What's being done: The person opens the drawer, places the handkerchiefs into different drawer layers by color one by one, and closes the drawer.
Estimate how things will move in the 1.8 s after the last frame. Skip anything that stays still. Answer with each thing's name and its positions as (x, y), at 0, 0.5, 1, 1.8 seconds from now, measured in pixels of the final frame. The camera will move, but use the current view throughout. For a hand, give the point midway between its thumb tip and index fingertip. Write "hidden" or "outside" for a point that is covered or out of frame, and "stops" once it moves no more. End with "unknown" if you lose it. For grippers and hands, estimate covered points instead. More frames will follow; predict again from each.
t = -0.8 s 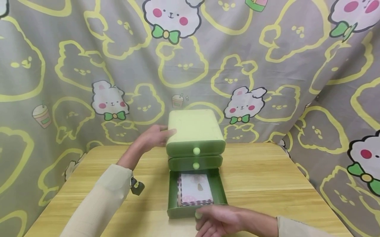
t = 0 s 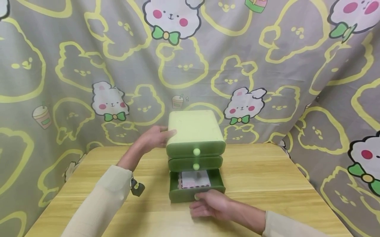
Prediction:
green plastic drawer with round knob: (192, 194) (190, 181) (190, 178) hidden
right hand: (195, 200) (193, 186) (193, 181) unknown

